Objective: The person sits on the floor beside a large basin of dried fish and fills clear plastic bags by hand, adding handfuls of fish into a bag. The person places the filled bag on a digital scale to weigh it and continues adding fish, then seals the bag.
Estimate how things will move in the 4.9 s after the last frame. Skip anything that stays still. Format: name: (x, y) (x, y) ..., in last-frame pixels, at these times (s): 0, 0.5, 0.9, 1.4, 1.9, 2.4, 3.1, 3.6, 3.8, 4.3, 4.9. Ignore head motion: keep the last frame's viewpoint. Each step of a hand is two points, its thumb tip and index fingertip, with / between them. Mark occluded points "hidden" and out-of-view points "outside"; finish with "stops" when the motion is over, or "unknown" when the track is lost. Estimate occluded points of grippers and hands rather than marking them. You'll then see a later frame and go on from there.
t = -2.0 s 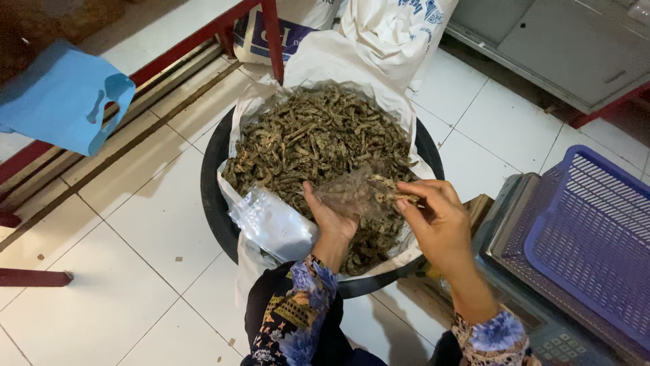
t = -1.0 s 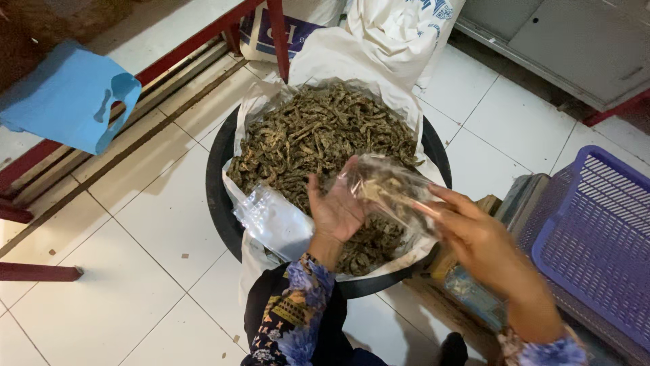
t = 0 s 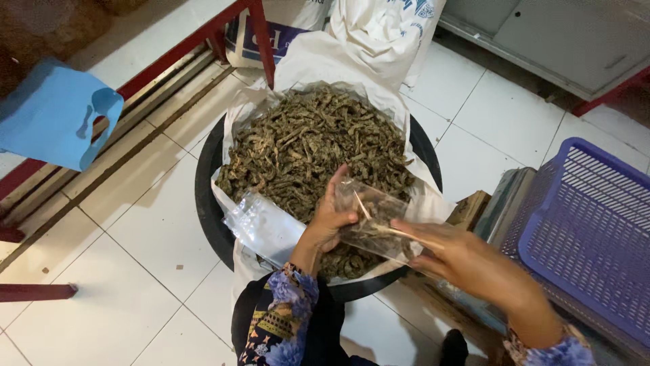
clear plastic bag: (374, 219) (352, 201) (307, 195) (328, 195) (358, 191) (370, 208) (355, 189) (336, 171) (338, 171) (368, 203) (351, 199)
dried fish piece: hidden hidden hidden hidden (472, 201) (399, 206) hidden hidden hidden hidden hidden
dried fish piece: hidden hidden hidden hidden hidden hidden hidden hidden hidden (445, 199) (360, 198)
left hand: (358, 215)/(346, 168) (303, 180)/(322, 177) (263, 180)/(298, 171) (271, 178)/(295, 171) (308, 178)/(317, 175) (344, 186)/(349, 182) (314, 181)/(319, 178) (290, 177)/(304, 172) (294, 175)/(305, 167) (335, 188)/(336, 184) (321, 186)/(322, 178)
right hand: (411, 268)/(391, 223) (380, 219)/(353, 202) (404, 153)/(403, 156) (359, 198)/(366, 203) (482, 219)/(494, 216) (415, 223)/(413, 210) (442, 175)/(438, 163) (394, 217)/(401, 210) (384, 222)/(388, 218) (459, 208)/(456, 195) (372, 209)/(370, 206)

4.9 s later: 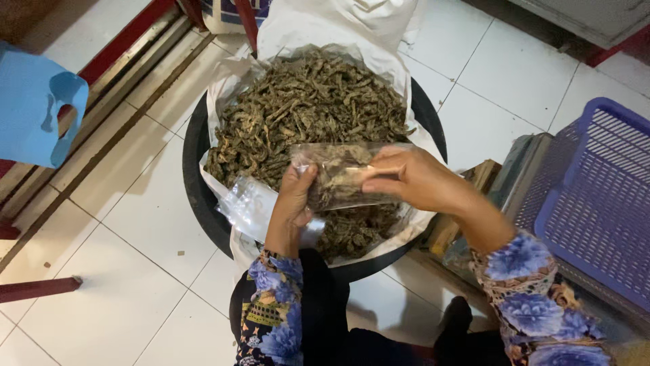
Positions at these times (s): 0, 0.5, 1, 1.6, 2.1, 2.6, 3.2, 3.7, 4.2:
clear plastic bag: (347, 176) (330, 160) (335, 160) (348, 164) (362, 174) (370, 182) (375, 200) (379, 204) (383, 204)
bunch of long dried fish: hidden hidden hidden (476, 155) (448, 181) (402, 187) (397, 198) (398, 205) (399, 208)
left hand: (315, 163)/(316, 155) (282, 160)/(289, 156) (289, 159)/(294, 157) (303, 154)/(307, 149) (323, 164)/(317, 151) (336, 168)/(334, 160) (344, 172)/(356, 162) (351, 186)/(354, 170) (358, 197)/(361, 174)
right hand: (371, 188)/(368, 183) (347, 202)/(346, 176) (362, 211)/(359, 200) (494, 175)/(504, 155) (471, 191)/(472, 170) (432, 200)/(426, 177) (443, 212)/(443, 203) (422, 217)/(422, 200) (440, 222)/(441, 208)

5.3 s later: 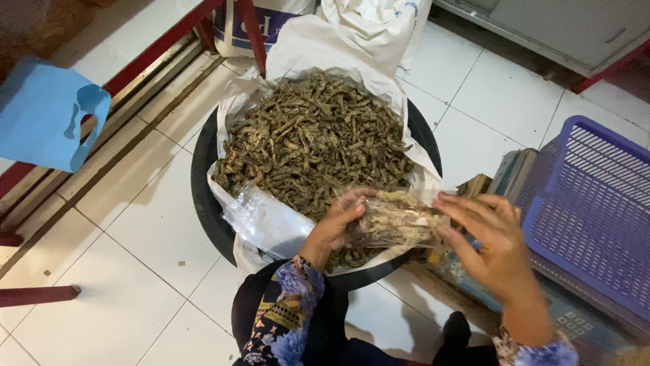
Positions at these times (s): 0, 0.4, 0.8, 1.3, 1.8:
clear plastic bag: (391, 220) (400, 232) (398, 228) (404, 230) (405, 216)
left hand: (364, 205)/(374, 194) (371, 216)/(380, 204) (372, 219)/(379, 211) (376, 228)/(383, 206) (361, 208)/(375, 195)
right hand: (442, 229)/(440, 205) (433, 267)/(421, 226) (443, 236)/(456, 202) (443, 238)/(439, 197) (470, 237)/(478, 214)

